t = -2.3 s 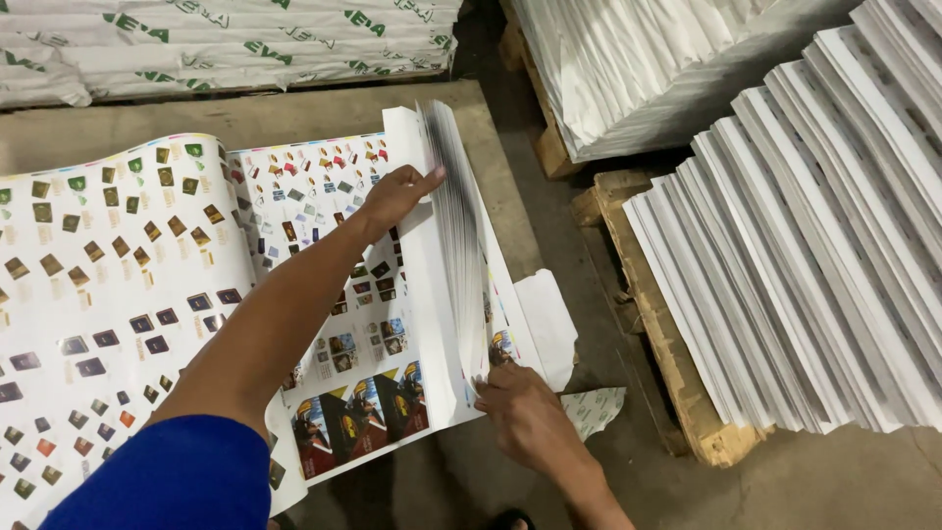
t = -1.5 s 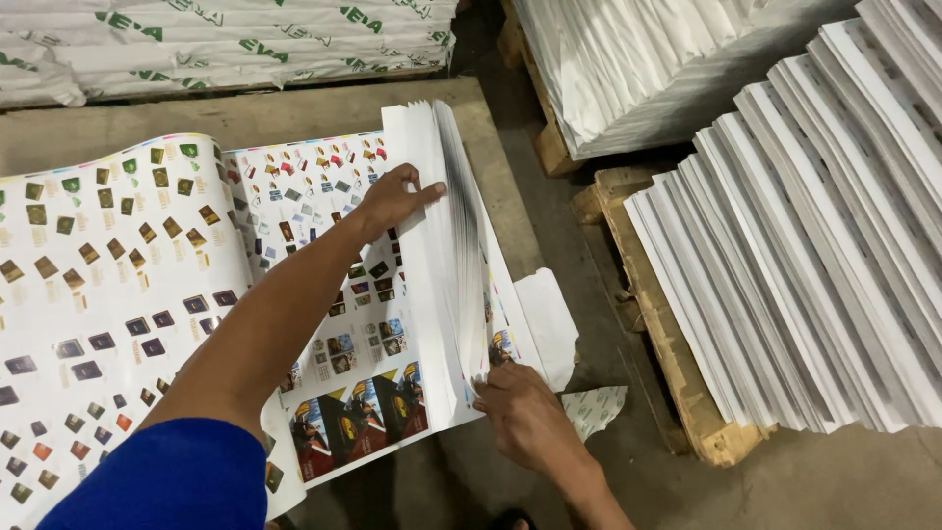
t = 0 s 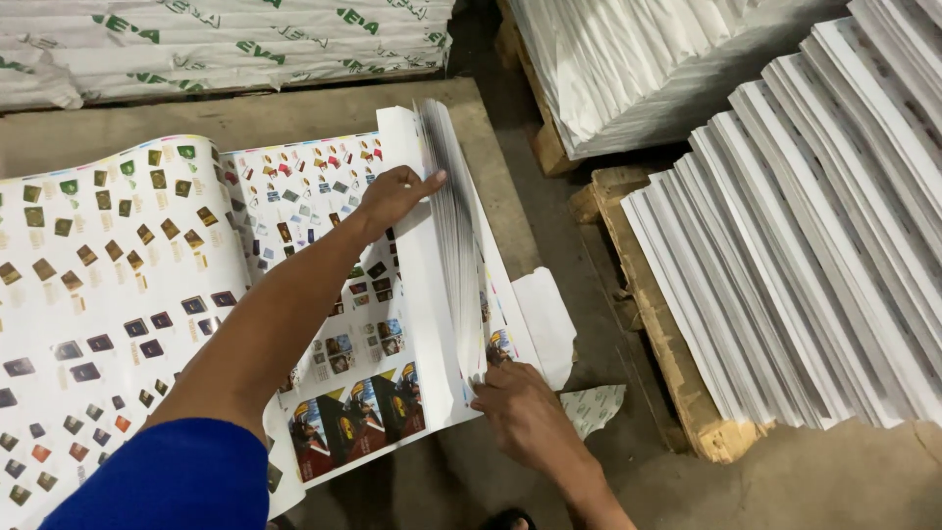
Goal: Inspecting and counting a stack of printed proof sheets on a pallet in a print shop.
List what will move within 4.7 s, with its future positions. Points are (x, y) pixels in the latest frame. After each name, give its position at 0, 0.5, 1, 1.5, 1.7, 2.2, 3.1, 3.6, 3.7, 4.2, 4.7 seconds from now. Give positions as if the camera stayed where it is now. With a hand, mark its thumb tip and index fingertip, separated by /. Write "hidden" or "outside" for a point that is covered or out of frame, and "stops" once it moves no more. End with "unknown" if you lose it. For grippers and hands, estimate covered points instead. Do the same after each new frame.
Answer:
left hand: (441, 179)/(414, 200) (445, 188)/(415, 200) (437, 197)/(416, 191) (414, 199)/(399, 165) (414, 188)/(423, 192) (435, 176)/(414, 203) (440, 195)/(416, 199) (436, 203)/(422, 193) (436, 205)/(422, 194) (436, 207)/(439, 195) (425, 210)/(433, 201)
right hand: (481, 409)/(483, 413) (480, 408)/(479, 408) (471, 415)/(477, 408) (485, 389)/(493, 395) (491, 417)/(480, 413) (481, 417)/(475, 412) (480, 415)/(474, 412) (534, 375)/(553, 369) (531, 379)/(544, 379) (525, 367)/(542, 374) (501, 390)/(503, 385)

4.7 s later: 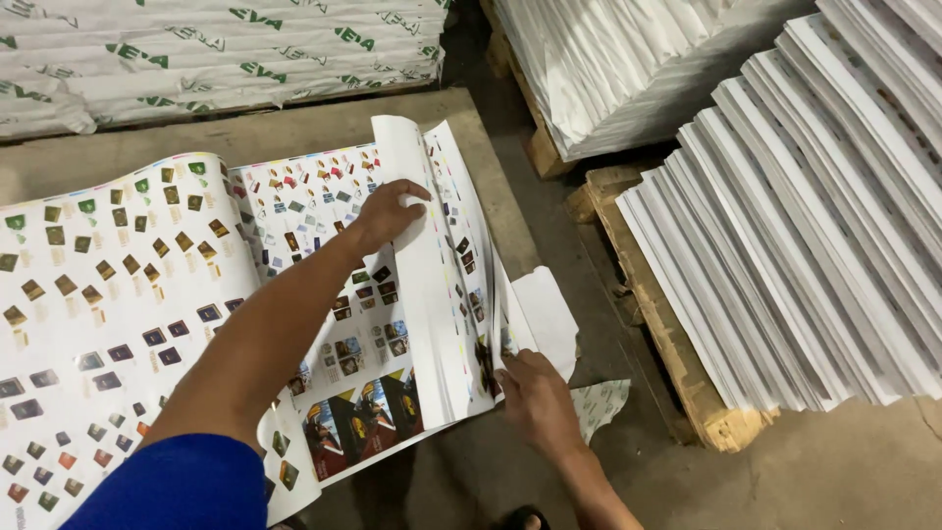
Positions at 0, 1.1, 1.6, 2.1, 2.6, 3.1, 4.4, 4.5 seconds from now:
left hand: (419, 212)/(427, 203) (409, 209)/(420, 208) (410, 197)/(425, 205) (415, 177)/(411, 217) (440, 198)/(409, 217) stops
right hand: (501, 380)/(502, 375) (486, 379)/(493, 386) (483, 388)/(480, 388) (484, 399)/(475, 394) (479, 391)/(479, 393) (481, 387)/(480, 387) stops

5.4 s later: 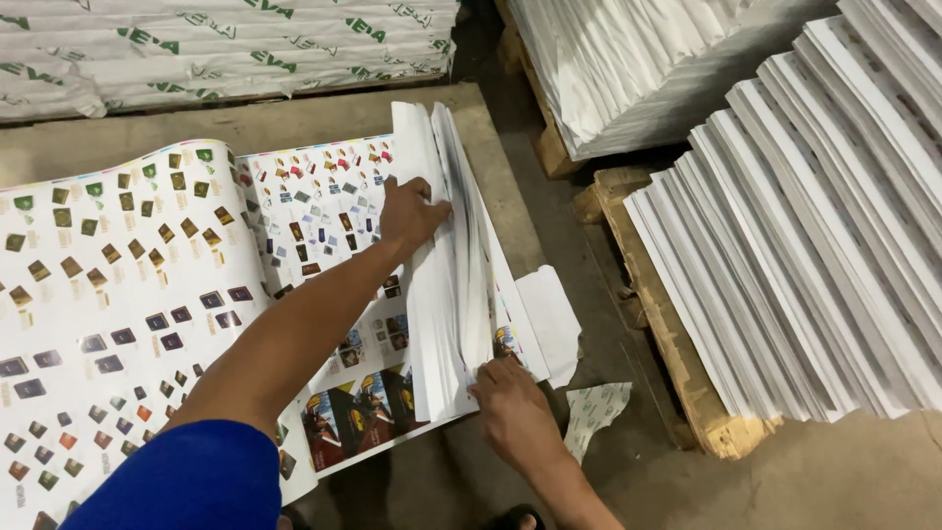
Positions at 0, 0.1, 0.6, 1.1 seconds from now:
left hand: (446, 206)/(428, 206) (441, 207)/(425, 208) (438, 206)/(447, 209) (453, 189)/(437, 216)
right hand: (475, 393)/(477, 389) (482, 381)/(499, 380) (504, 394)/(501, 399) (495, 397)/(491, 395)

